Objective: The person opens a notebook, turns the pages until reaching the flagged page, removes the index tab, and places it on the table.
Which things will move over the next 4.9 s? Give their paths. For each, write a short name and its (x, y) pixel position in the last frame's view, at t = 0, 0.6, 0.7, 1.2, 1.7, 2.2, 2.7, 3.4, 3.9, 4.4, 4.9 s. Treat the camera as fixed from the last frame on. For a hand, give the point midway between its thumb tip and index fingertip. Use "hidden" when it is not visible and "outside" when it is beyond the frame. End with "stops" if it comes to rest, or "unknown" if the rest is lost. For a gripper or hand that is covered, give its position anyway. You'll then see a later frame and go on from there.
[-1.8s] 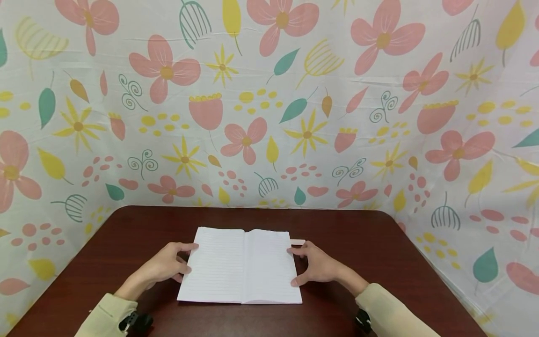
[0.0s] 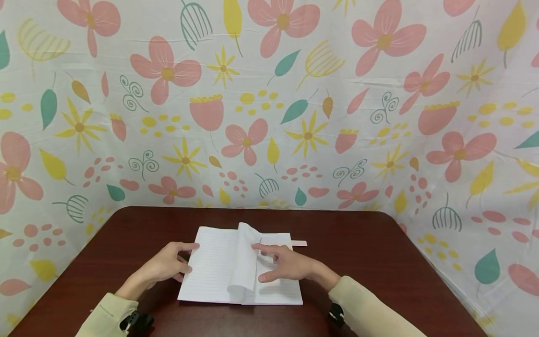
white lined notebook page: (245, 262) (247, 257) (246, 256) (248, 254) (240, 254) (232, 257) (225, 260) (216, 263) stops
right hand: (264, 261) (267, 247) (267, 245) (265, 240) (257, 239) (247, 242) (238, 249) (234, 255) (235, 260) (243, 260) (270, 263)

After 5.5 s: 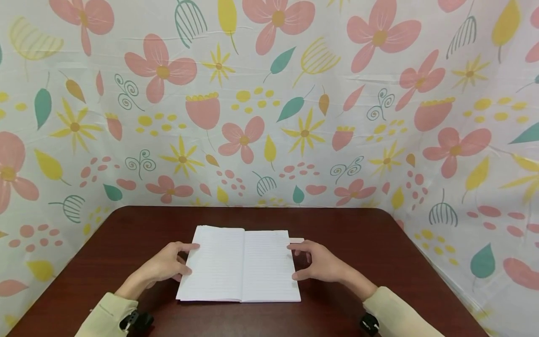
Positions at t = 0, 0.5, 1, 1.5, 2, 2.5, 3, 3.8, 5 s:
white lined notebook page: (269, 266) (269, 266) (269, 266) (269, 266) (269, 265) (268, 262) (263, 260) (256, 258) (246, 255)
right hand: (297, 262) (302, 268) (300, 269) (300, 270) (298, 269) (293, 269) (287, 264) (276, 267) (262, 251)

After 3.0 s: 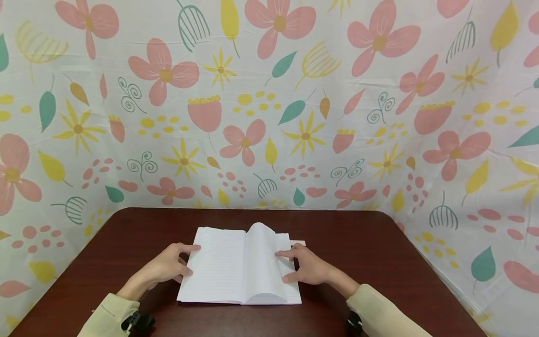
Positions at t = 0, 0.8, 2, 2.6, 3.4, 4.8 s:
white lined notebook page: (264, 261) (257, 260) (247, 256) (242, 255) (230, 257) (215, 265)
right hand: (288, 266) (276, 269) (263, 253) (258, 248) (243, 245) (233, 263)

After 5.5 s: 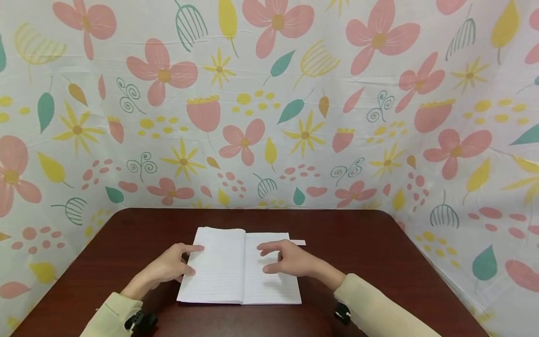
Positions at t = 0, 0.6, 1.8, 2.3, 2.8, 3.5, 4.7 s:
white lined notebook page: (270, 269) (270, 269) (270, 269) (270, 267) (268, 264) (259, 261) (256, 255)
right hand: (268, 259) (298, 264) (301, 271) (299, 271) (293, 271) (279, 263) (272, 251)

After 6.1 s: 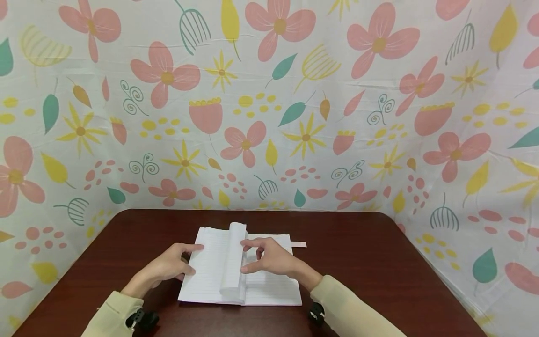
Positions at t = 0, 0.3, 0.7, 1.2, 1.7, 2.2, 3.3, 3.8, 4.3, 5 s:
white lined notebook page: (233, 260) (226, 262) (222, 263) (218, 265) stops
right hand: (249, 256) (244, 259) (240, 260) (238, 261) (239, 263) (243, 261) (294, 268) (303, 270) stops

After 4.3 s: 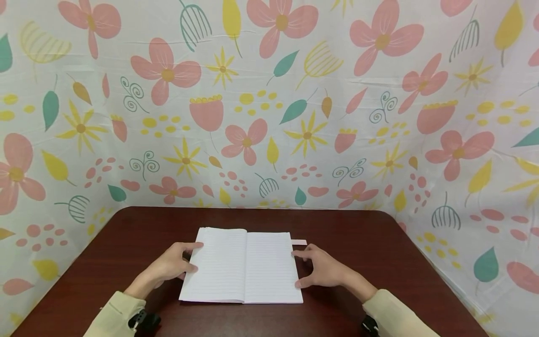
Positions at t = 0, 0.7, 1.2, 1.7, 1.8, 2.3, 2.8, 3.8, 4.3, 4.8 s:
white lined notebook page: (272, 268) (272, 268) (273, 267) (271, 264) (270, 263) (267, 260) (271, 257) (266, 256) (255, 256) (247, 257)
right hand: (301, 269) (301, 270) (301, 270) (296, 269) (295, 268) (290, 263) (294, 250) (284, 243) (272, 246) (262, 248)

